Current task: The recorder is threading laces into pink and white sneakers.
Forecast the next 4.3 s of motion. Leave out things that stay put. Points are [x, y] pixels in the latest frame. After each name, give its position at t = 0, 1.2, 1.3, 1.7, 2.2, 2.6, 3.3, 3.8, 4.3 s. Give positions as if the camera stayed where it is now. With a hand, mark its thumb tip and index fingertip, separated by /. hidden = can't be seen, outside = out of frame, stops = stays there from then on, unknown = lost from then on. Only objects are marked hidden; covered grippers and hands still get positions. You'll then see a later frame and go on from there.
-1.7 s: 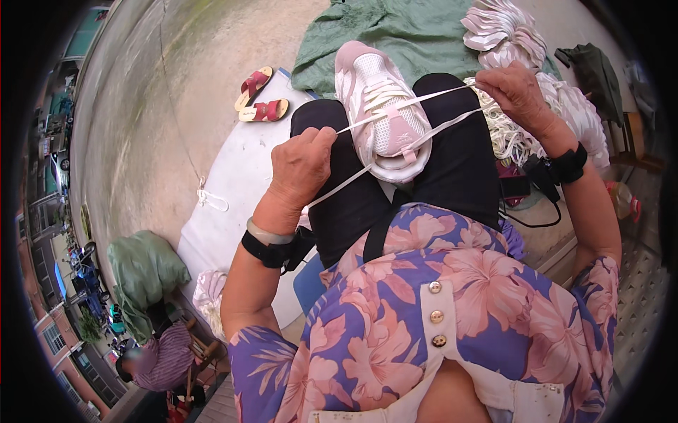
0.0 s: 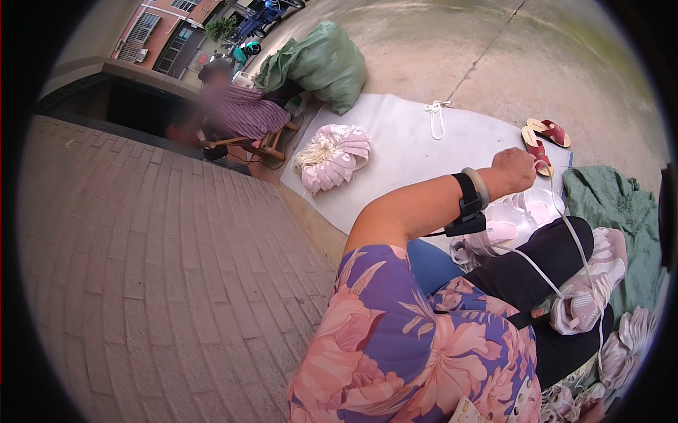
left hand: [531, 172]/[523, 173] [588, 272]/[580, 275] [588, 271]/[581, 274] [577, 271]/[573, 272] [586, 270]/[580, 273] [588, 279]/[585, 274] [574, 292]/[590, 276] [577, 282]/[585, 275] [579, 282]/[588, 277]
right hand: [604, 397]/[601, 398] [600, 312]/[598, 313] [600, 312]/[598, 312] [596, 311]/[595, 313] [594, 313]/[594, 316] [596, 314]/[595, 318] [589, 319]/[591, 322] [580, 292]/[583, 293] [579, 320]/[582, 320]

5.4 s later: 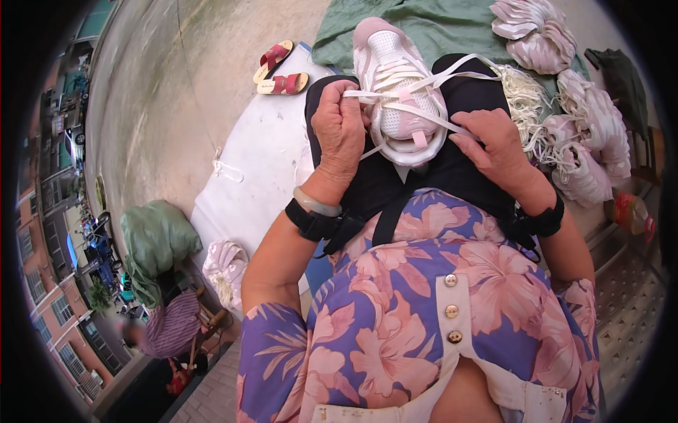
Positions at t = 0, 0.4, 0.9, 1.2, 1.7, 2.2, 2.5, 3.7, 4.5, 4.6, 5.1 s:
pink and white sneaker upper: [398, 95] [400, 69] [403, 78] [402, 94] [403, 94] [404, 91] [405, 91] [397, 91] [405, 96] stops
white shoelace: [400, 87] [423, 83] [425, 77] [398, 90] [402, 90] [404, 86] [406, 87] [395, 85] [403, 91] stops
left hand: [353, 93]/[358, 89] [421, 109]/[420, 100] [416, 105]/[413, 99] [282, 167]/[282, 168] [305, 147]/[300, 137] [357, 129]/[357, 123] [342, 145]/[344, 143] [441, 242]/[450, 233] [286, 157]/[285, 153] [283, 160]/[281, 158] [388, 153]/[389, 167]
right hand: [464, 136]/[458, 119] [437, 111]/[435, 87] [432, 109]/[429, 90] [438, 113]/[436, 92] [446, 89]/[446, 80] [454, 72]/[445, 80] [452, 70]/[441, 77] [431, 122]/[427, 109] [520, 116]/[522, 110] [531, 130]/[532, 123] [495, 114]/[490, 128]

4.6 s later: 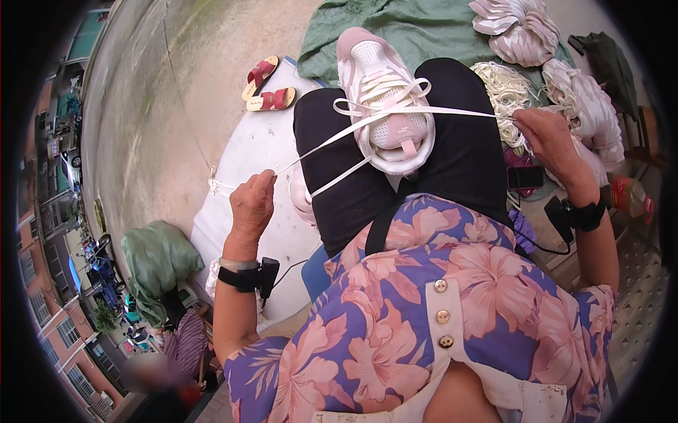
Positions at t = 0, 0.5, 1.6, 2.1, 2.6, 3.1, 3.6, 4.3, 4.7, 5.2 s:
pink and white sneaker upper: [387, 104] [381, 105] [378, 93] [377, 93] [379, 92] [388, 103] [394, 101] [393, 92] stops
white shoelace: [386, 98] [394, 96] [403, 83] [406, 82] [405, 82] [410, 94] [393, 99] [375, 102] stops
left hand: [274, 178]/[272, 176] [372, 164]/[375, 177] [408, 123]/[411, 124] [411, 120]/[414, 119] [419, 113]/[422, 117] [376, 159]/[376, 167] [315, 123]/[316, 125] [364, 112]/[360, 114] [362, 106]/[358, 108] [367, 110]/[359, 116]
right hand: [516, 126]/[516, 119] [477, 114]/[473, 129] [422, 100]/[420, 101] [423, 107]/[427, 105] [423, 103]/[426, 108] [439, 102]/[434, 99] [451, 97]/[453, 85] [395, 138]/[394, 147] [394, 134]/[392, 142] [387, 132]/[383, 132]

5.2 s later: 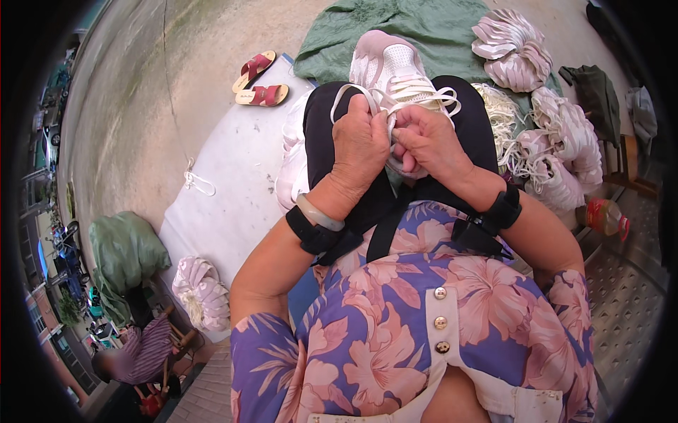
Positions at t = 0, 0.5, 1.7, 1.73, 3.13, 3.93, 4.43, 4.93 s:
pink and white sneaker upper: [399, 95] [395, 95] [412, 104] [412, 104] [387, 104] [382, 83] stops
white shoelace: [410, 95] [414, 99] [384, 107] stops
pink and white sneaker upper: hidden hidden [301, 180] [301, 180] [278, 113] [324, 115] [329, 114] [332, 151]
left hand: [381, 110]/[371, 114] [383, 111]/[369, 110] [276, 166]/[271, 169] [280, 168]/[274, 172] [228, 140]/[232, 142] [316, 189]/[294, 145] [303, 156]/[305, 168] [274, 112]/[283, 111]
right hand: [398, 133]/[393, 133] [391, 131]/[385, 128] [481, 126]/[479, 134] [480, 125]/[479, 133] [428, 125]/[422, 105] [341, 175]/[330, 150] [351, 146]/[333, 138] [385, 173]/[359, 161]

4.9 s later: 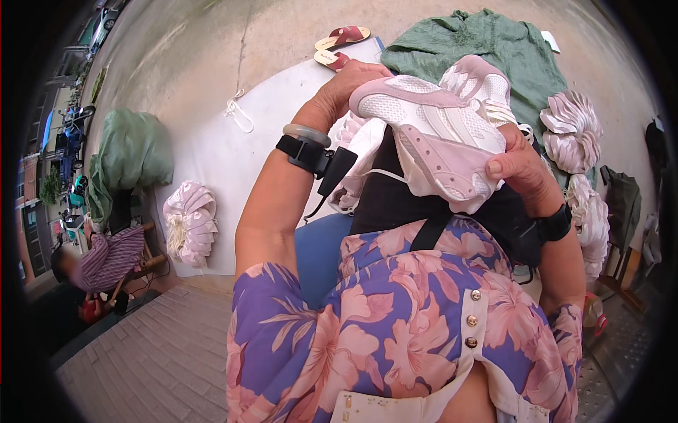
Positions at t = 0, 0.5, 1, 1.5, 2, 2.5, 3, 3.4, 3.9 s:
pink and white sneaker upper: [432, 137] [457, 115] [491, 158] [490, 137] [491, 136] [483, 131] [483, 138] [488, 149] [471, 149]
left hand: [390, 79]/[395, 83] [413, 134]/[417, 135] [440, 177]/[431, 184] [465, 146]/[454, 153] [472, 159]/[460, 163] [462, 144]/[449, 129] [468, 148]/[464, 129] [471, 161]/[459, 128] [461, 176]/[431, 127]
right hand: [483, 175]/[460, 156] [495, 132]/[466, 105] [515, 208]/[500, 177] [519, 151]/[521, 139] [502, 175]/[522, 154] [501, 169]/[512, 145] [495, 175]/[507, 158] [498, 189]/[509, 181] [510, 183]/[506, 183]

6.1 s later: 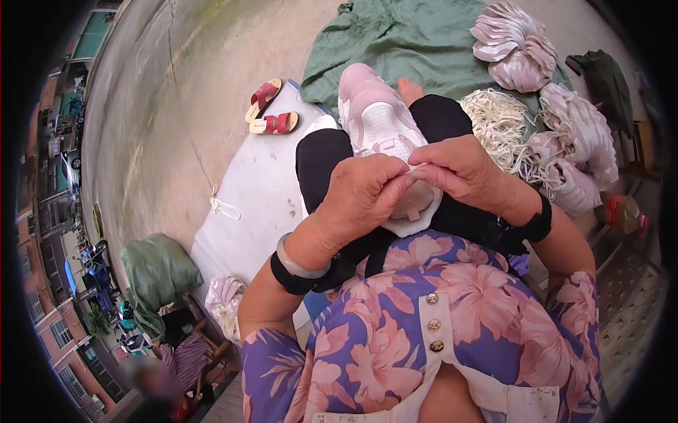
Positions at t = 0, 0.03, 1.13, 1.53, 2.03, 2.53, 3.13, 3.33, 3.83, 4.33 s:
pink and white sneaker upper: [394, 153] [395, 154] [400, 166] stops
white shoelace: [411, 169] [413, 170] [401, 141] [400, 139] [397, 139] [390, 143] [386, 143] [402, 140] [403, 142] [394, 142]
left hand: [405, 179]/[403, 173] [404, 179]/[402, 172] [388, 148]/[380, 145] [388, 146]/[380, 143] [389, 146]/[379, 142] [387, 150]/[378, 144] [386, 155]/[375, 145] [384, 154]/[378, 142] stops
right hand: [423, 175]/[419, 156] [425, 172]/[423, 157] [419, 142]/[416, 137] [416, 139]/[416, 136] [413, 136]/[413, 134] [404, 146]/[404, 140] [400, 147]/[401, 136] [411, 156]/[412, 131] [410, 151]/[416, 141] [402, 141]/[415, 140]

